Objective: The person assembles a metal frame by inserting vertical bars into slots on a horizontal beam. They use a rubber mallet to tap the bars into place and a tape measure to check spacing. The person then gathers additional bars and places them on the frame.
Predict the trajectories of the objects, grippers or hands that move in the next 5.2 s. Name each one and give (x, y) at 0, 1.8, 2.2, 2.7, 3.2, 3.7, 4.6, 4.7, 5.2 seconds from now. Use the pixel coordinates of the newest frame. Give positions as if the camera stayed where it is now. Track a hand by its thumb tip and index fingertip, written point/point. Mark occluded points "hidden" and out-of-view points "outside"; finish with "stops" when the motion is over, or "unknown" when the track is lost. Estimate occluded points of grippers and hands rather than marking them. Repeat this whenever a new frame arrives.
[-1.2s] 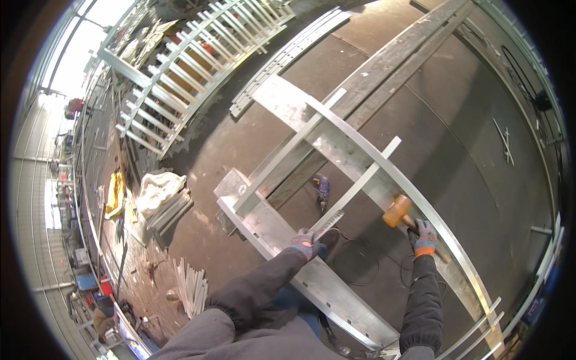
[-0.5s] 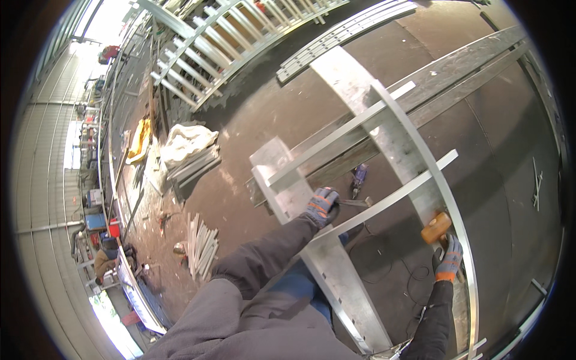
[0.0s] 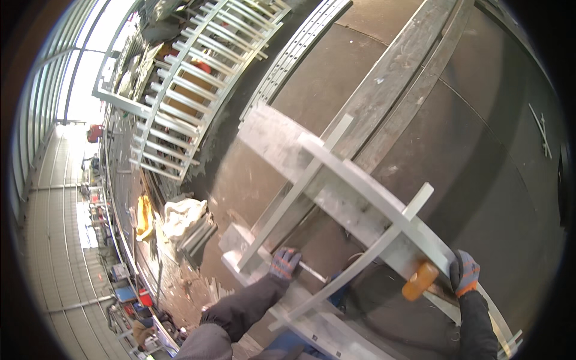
blue and yellow tape measure: (299, 265) (294, 270) (305, 253) (325, 317) (430, 208) (367, 99) (356, 107) (355, 105) (362, 295)
left hand: (298, 265)/(299, 257) (294, 269)/(297, 261) (304, 254)/(304, 247) (319, 299)/(331, 300) (372, 208)/(375, 181) (366, 212)/(378, 192) (357, 205)/(374, 192) (360, 210)/(375, 192) (372, 225)/(370, 198)
right hand: (454, 264)/(457, 255) (454, 274)/(460, 261) (458, 253)/(460, 249) (310, 329)/(321, 310) (428, 190)/(430, 199) (365, 99)/(366, 96) (354, 104)/(357, 102) (351, 102)/(354, 101) (373, 290)/(369, 279)

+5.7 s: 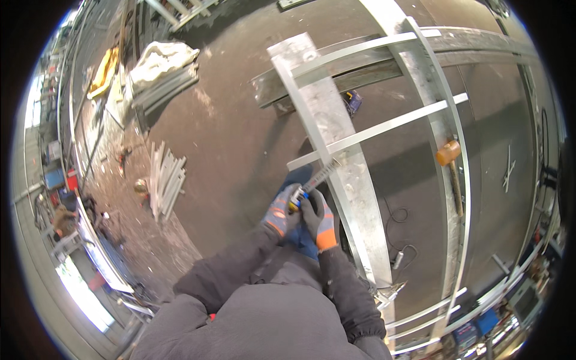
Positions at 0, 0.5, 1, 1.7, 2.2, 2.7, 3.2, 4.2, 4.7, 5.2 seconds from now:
blue and yellow tape measure: (298, 199) (265, 173) (264, 188) (260, 194) (271, 165) (273, 167) (259, 187) (307, 47) (298, 56) (298, 56)
left hand: (303, 212)/(299, 186) (274, 181)/(275, 164) (279, 195)/(281, 174) (272, 195)/(273, 190) (287, 165)/(288, 160) (287, 167)/(288, 161) (265, 185)/(266, 183) (306, 64)/(305, 47) outside unknown
right hand: (308, 200)/(309, 192) (340, 173)/(349, 165) (317, 178)/(316, 176) (285, 191)/(284, 191) (348, 165)/(349, 163) (345, 166)/(346, 163) (347, 193)/(351, 189) (314, 232)/(316, 232) (293, 234)/(293, 234) (317, 222)/(317, 219)

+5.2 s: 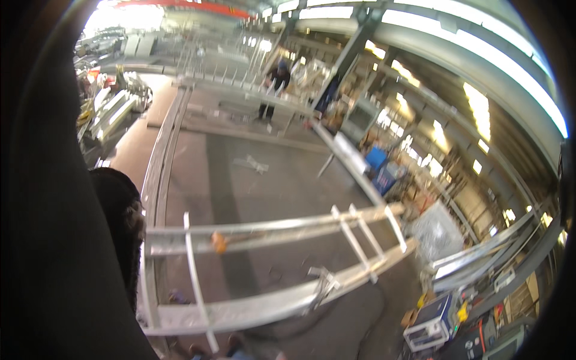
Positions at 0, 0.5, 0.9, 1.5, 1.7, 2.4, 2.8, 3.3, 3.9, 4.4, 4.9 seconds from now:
orange rubber mallet with wooden handle: (221, 242) (221, 242) (221, 242) (221, 242) (220, 242) outside outside outside (222, 348) (220, 351) outside
square silver metal bar: (194, 279) (194, 279) (194, 279) (194, 279) (194, 279) (194, 279) (194, 279) (194, 279) (187, 291) (192, 296) (197, 294)
left hand: (162, 236)/(178, 146) (194, 211)/(206, 151) (234, 223)/(247, 169) (204, 323)/(190, 308) (207, 325)/(194, 311) (193, 319)/(187, 303) (197, 312)/(187, 301) (194, 315)/(189, 301) (191, 330)/(200, 316) (188, 328)/(198, 315) (192, 324)/(191, 315)
right hand: (265, 340)/(263, 340) (257, 344)/(256, 343) (278, 337)/(272, 336) (233, 244)/(228, 235) (235, 245)/(230, 240) outside outside outside (207, 345)/(208, 348) (207, 351)/(207, 350) outside

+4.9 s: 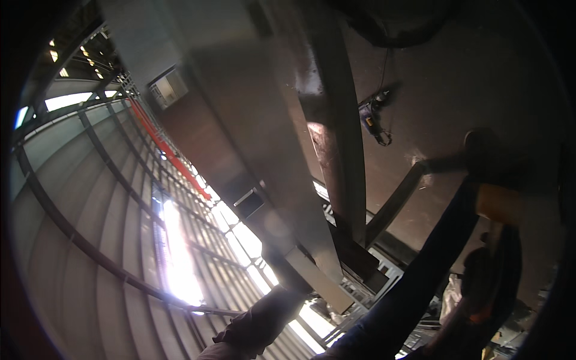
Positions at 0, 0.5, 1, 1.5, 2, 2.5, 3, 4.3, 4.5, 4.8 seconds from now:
orange rubber mallet with wooden handle: (498, 209) (465, 257) (415, 305) (409, 296) (460, 322) (493, 350) (431, 256) (115, 192) (145, 148) (202, 116)
left hand: (309, 241)/(294, 227) (310, 237)/(297, 227) (308, 234)/(299, 226) (321, 250)/(283, 230) (315, 235)/(292, 223) (319, 231)/(287, 211) (318, 241)/(280, 220) (332, 254)/(296, 219) (340, 279)/(333, 263) (384, 229)/(406, 220)
right hand: (490, 253)/(476, 247) (492, 253)/(478, 250) (454, 283)/(440, 276) (385, 301)/(379, 291) (422, 311)/(419, 297) (370, 310)/(378, 293) (385, 295)/(396, 281) (121, 205)/(117, 159) (139, 121)/(137, 109) (189, 88)/(189, 87)

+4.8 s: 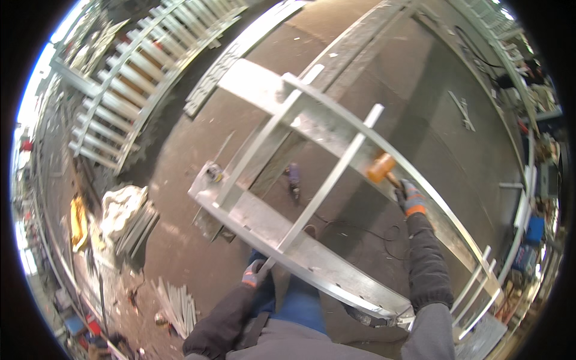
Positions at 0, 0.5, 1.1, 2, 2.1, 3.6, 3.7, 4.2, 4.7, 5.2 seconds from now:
orange rubber mallet with wooden handle: (383, 169) (386, 173) (386, 173) (386, 173) (386, 173) (386, 173) (386, 173) (386, 173) (390, 174) (401, 102)
blue and yellow tape measure: (213, 172) (213, 172) (227, 229) (252, 280) (252, 280) (252, 282) (253, 282) (251, 283) (261, 270) (266, 270)
left hand: (269, 267)/(267, 266) (232, 204)/(214, 196) (222, 227)/(223, 216) (255, 278)/(258, 268) (255, 278)/(258, 269) (257, 280)/(258, 270) (257, 280)/(258, 270) (255, 281)/(257, 274) (273, 269)/(264, 265) (276, 265)/(266, 267)
right hand: (397, 191)/(402, 180) (367, 222)/(364, 212) (315, 238)/(305, 221) (315, 225)/(302, 218) (315, 225)/(302, 218) (292, 258)/(294, 231) (291, 258)/(292, 232) (304, 255)/(306, 228) (394, 189)/(400, 173) (404, 106)/(404, 111)

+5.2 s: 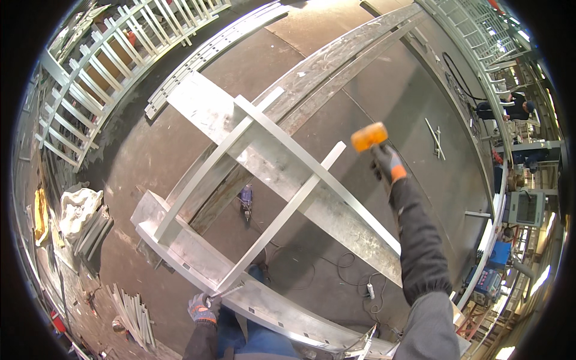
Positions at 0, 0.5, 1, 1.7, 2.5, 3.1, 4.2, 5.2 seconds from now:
orange rubber mallet with wooden handle: (370, 139) (355, 133) (364, 132) (269, 292) (260, 290) (260, 290) (298, 242) (348, 166)
blue and yellow tape measure: (210, 301) (208, 303) (210, 301) (184, 315) (199, 312) (200, 311) (209, 295) (207, 296)
left hand: (220, 299)/(210, 299) (220, 301)/(210, 300) (221, 299)/(211, 297) (188, 316)/(188, 305) (204, 317)/(202, 302) (205, 317)/(203, 301) (221, 299)/(212, 292) (221, 297)/(212, 291)
right hand: (373, 146)/(372, 151) (363, 133)/(363, 143) (365, 143)/(363, 149) (270, 303)/(276, 293) (237, 291)/(231, 274) (237, 292)/(231, 276) (313, 264)/(318, 251) (346, 195)/(353, 187)

